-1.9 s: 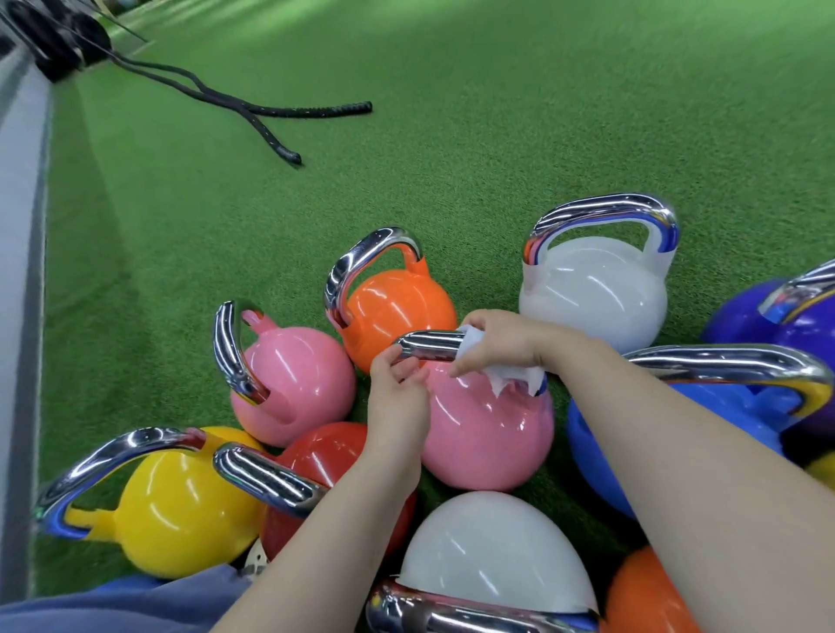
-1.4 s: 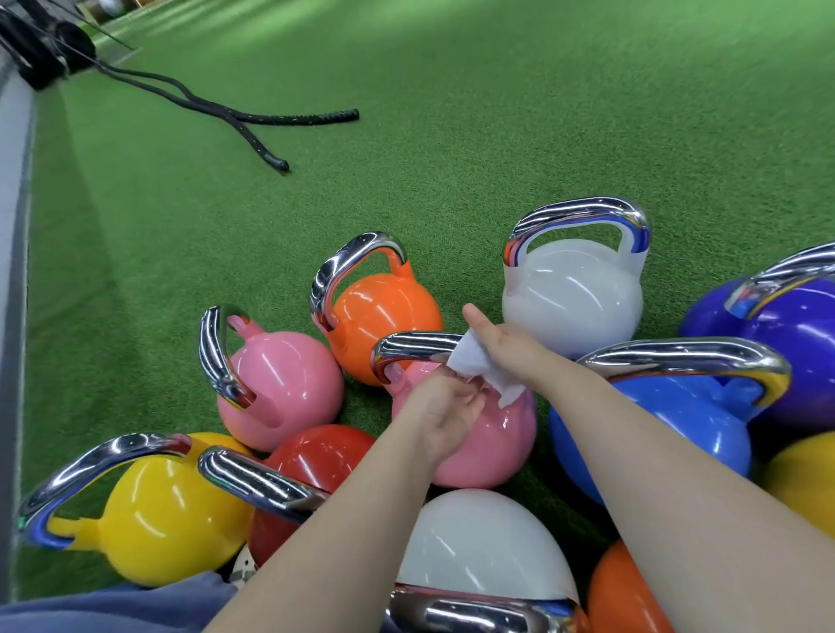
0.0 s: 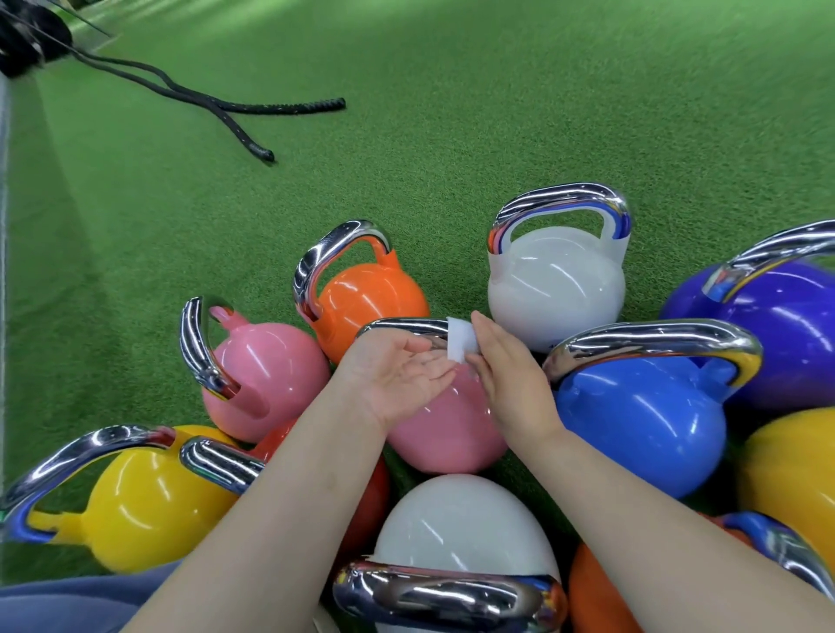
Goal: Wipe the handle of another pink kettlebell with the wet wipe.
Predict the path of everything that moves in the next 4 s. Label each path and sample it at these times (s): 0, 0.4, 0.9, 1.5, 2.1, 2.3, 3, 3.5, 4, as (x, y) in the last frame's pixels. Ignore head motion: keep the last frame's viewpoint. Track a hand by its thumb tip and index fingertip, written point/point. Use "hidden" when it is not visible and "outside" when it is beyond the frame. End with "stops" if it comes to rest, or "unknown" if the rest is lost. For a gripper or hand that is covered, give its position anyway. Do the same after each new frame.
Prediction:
white wet wipe: (461, 339) (466, 326) (457, 312) (497, 369) (445, 332) (394, 329) (373, 357) (373, 357) (369, 335)
left hand: (432, 357)/(460, 349) (432, 351)/(457, 335) (474, 372)/(484, 317) (483, 333)/(485, 330) (417, 346)/(422, 342) (394, 337)/(390, 336) (398, 350)/(391, 348) (402, 350)/(395, 348) (397, 342)/(381, 335)
right hand: (471, 350)/(477, 318) (457, 348)/(476, 329) (472, 365)/(464, 360) (497, 363)/(494, 351) (469, 324)/(447, 310) (457, 317)/(440, 315) (443, 330)/(442, 339) (447, 324)/(441, 335) (449, 328)/(459, 328)

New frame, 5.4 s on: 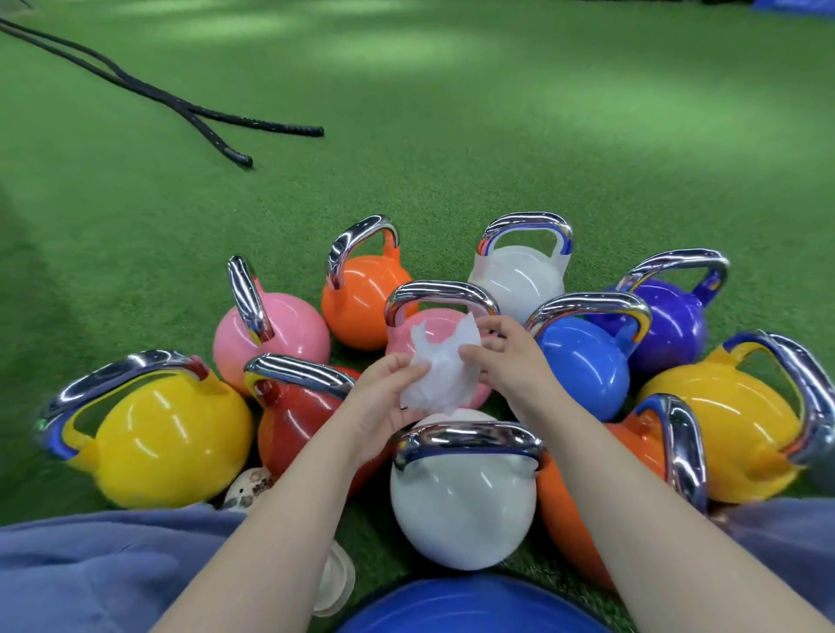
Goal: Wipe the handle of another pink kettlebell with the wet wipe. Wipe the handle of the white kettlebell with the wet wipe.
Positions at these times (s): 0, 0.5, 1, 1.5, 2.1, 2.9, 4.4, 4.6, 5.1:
white wet wipe: (442, 365) (447, 422) (444, 421) (431, 407) (431, 434) (423, 441) (388, 446) (417, 429) (528, 427)
left hand: (429, 363)/(429, 368) (388, 395)/(394, 411) (406, 391)/(402, 397) (404, 390)/(411, 390) (399, 417)/(393, 368) (432, 438)/(431, 437) (426, 439)/(409, 429) (425, 425)/(430, 434) (498, 434)/(502, 415)
right hand: (458, 350)/(466, 330) (451, 402)/(444, 360) (449, 406)/(447, 372) (439, 394)/(435, 359) (453, 414)/(442, 375) (468, 393)/(472, 415) (465, 395)/(467, 406) (465, 392)/(465, 401) (530, 350)/(499, 360)

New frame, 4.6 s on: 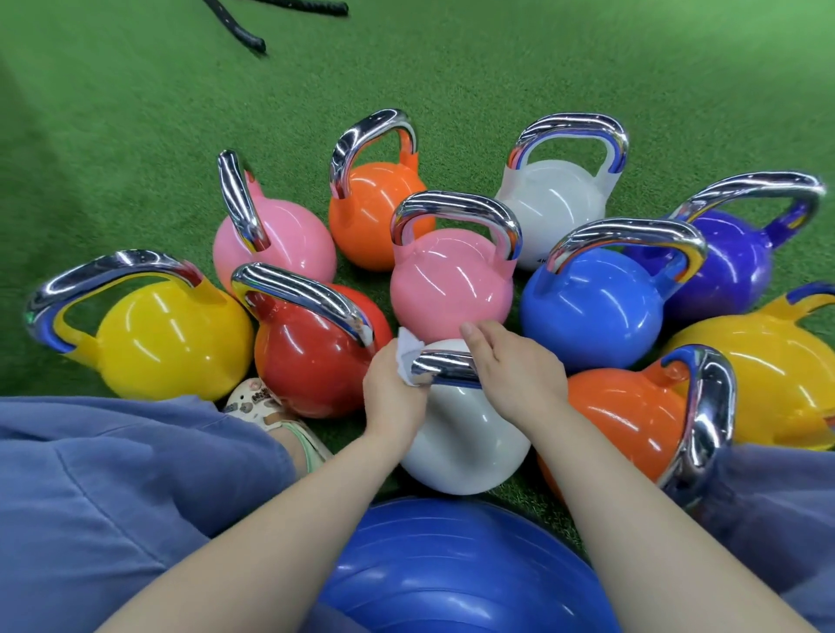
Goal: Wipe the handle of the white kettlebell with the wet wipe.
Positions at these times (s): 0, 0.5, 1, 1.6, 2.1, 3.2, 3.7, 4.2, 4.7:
white wet wipe: (410, 356) (534, 366) (451, 359) (458, 366) (522, 371) (437, 371) (481, 363) (531, 377) (494, 372)
left hand: (420, 353)/(423, 364) (500, 371)/(507, 350) (427, 375)/(431, 372) (447, 390)/(446, 352) (464, 415)/(485, 385) (394, 350)/(422, 324) (374, 336)/(391, 299) (407, 350)/(426, 325) (396, 331)/(420, 313)
right hand: (465, 322)/(467, 332) (548, 281)/(511, 290) (602, 290)/(560, 293) (568, 299)/(535, 308) (549, 321)/(519, 341) (440, 392)/(447, 331) (407, 361)/(404, 354) (515, 375)/(522, 372) (406, 355)/(410, 335)

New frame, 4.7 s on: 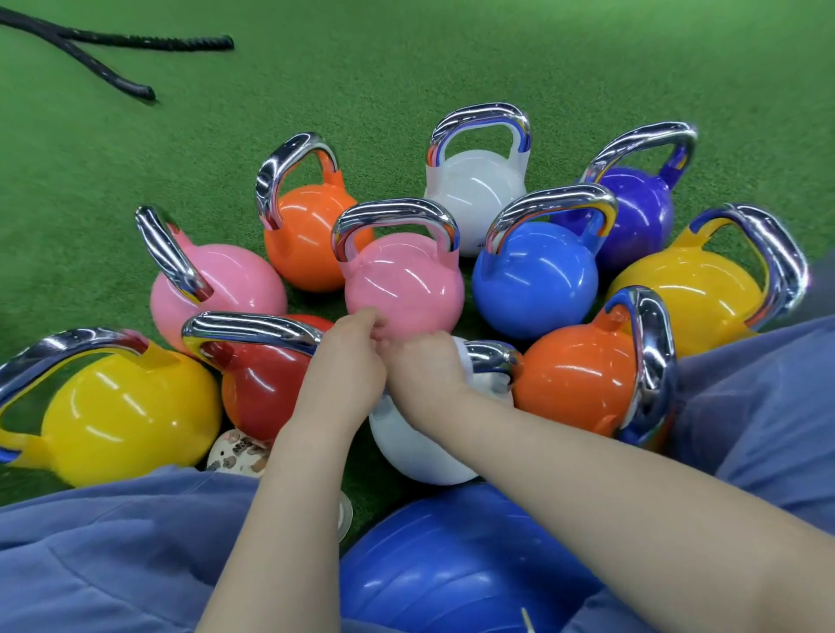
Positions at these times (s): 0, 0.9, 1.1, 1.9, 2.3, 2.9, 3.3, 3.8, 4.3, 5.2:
white wet wipe: (463, 358) (486, 354) (491, 358) (505, 390) (517, 356) (515, 367) (520, 379) (522, 355) (408, 361) (372, 377)
left hand: (362, 344)/(381, 321) (405, 332)/(425, 301) (439, 334)/(447, 314) (490, 372)/(494, 376) (473, 429)/(480, 416) (528, 429)/(525, 380) (504, 390)/(501, 370) (510, 394)/(525, 356) (434, 380)/(441, 356) (368, 378)/(364, 350)
right hand: (377, 364)/(377, 345) (475, 393)/(465, 366) (471, 365)/(479, 357) (481, 375)/(508, 357) (482, 364)/(490, 363) (540, 336)/(488, 349) (528, 369)/(495, 379) (522, 348)/(493, 344) (385, 359)/(427, 368) (362, 349)/(375, 362)

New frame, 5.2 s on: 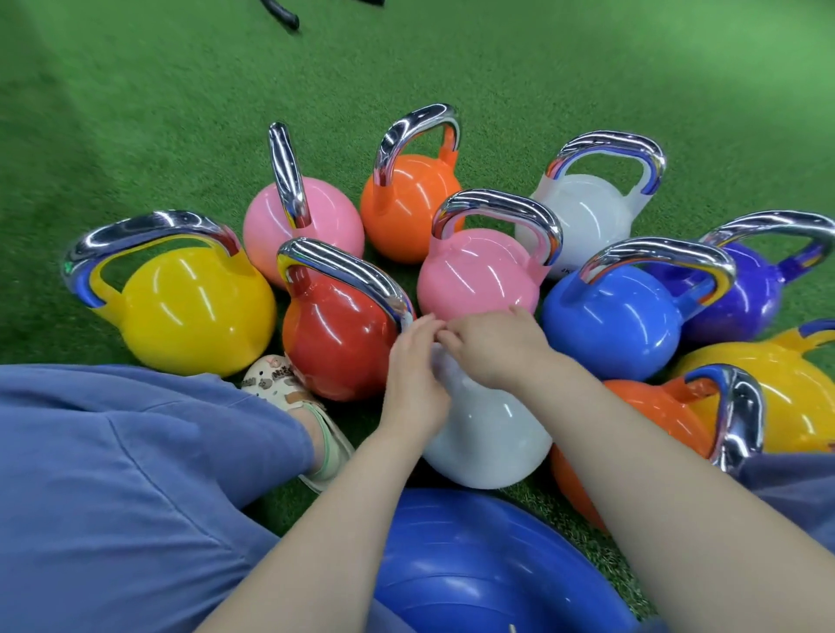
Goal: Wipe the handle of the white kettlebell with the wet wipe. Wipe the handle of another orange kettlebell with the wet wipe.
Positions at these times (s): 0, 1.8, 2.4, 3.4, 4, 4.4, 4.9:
white wet wipe: (440, 355) (633, 474) (779, 448) (745, 436) (725, 407) (703, 453) (717, 419)
left hand: (436, 355)/(440, 327) (644, 486)/(629, 450) (834, 445)/(827, 423) (731, 405)/(754, 421) (735, 404)/(717, 354) (682, 475)/(713, 435) (655, 388)/(676, 358)
right hand: (444, 326)/(446, 342) (629, 350)/(620, 348) (831, 402)/(795, 424) (779, 432)/(751, 427) (723, 370)/(698, 385) (687, 435)/(699, 444) (701, 372)/(698, 390)

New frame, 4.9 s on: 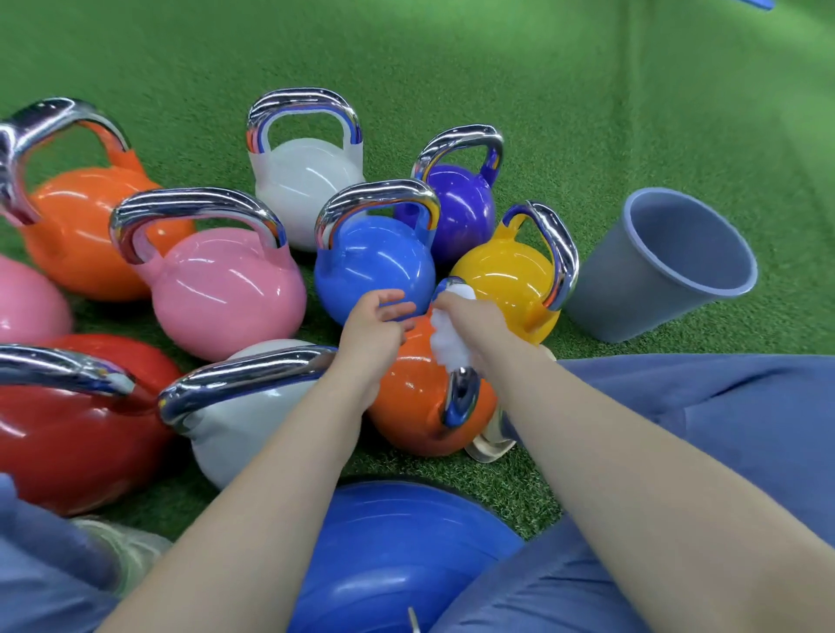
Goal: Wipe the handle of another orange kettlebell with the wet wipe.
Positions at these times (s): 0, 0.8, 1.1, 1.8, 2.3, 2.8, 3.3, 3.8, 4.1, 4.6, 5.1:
white wet wipe: (450, 329) (458, 367) (456, 338) (452, 378) (455, 320) (460, 373) (448, 412) (452, 407) (446, 418) (421, 413) (444, 426)
left hand: (397, 327)/(402, 292) (415, 345)/(427, 323) (417, 336)/(428, 314) (394, 299)/(403, 296) (440, 329)/(452, 315) (455, 396)/(447, 359) (461, 423)/(467, 414) (463, 423)/(467, 425) (445, 426)/(462, 407) (413, 404)/(406, 383) (436, 437)/(448, 433)
right hand: (423, 297)/(431, 311) (482, 328)/(469, 351) (461, 288)/(455, 314) (431, 347)/(438, 354) (447, 286)/(460, 319) (477, 384)/(466, 373) (454, 424)/(438, 397) (473, 420)/(451, 390) (462, 432)/(451, 404) (461, 435)/(443, 425) (466, 427)/(454, 417)

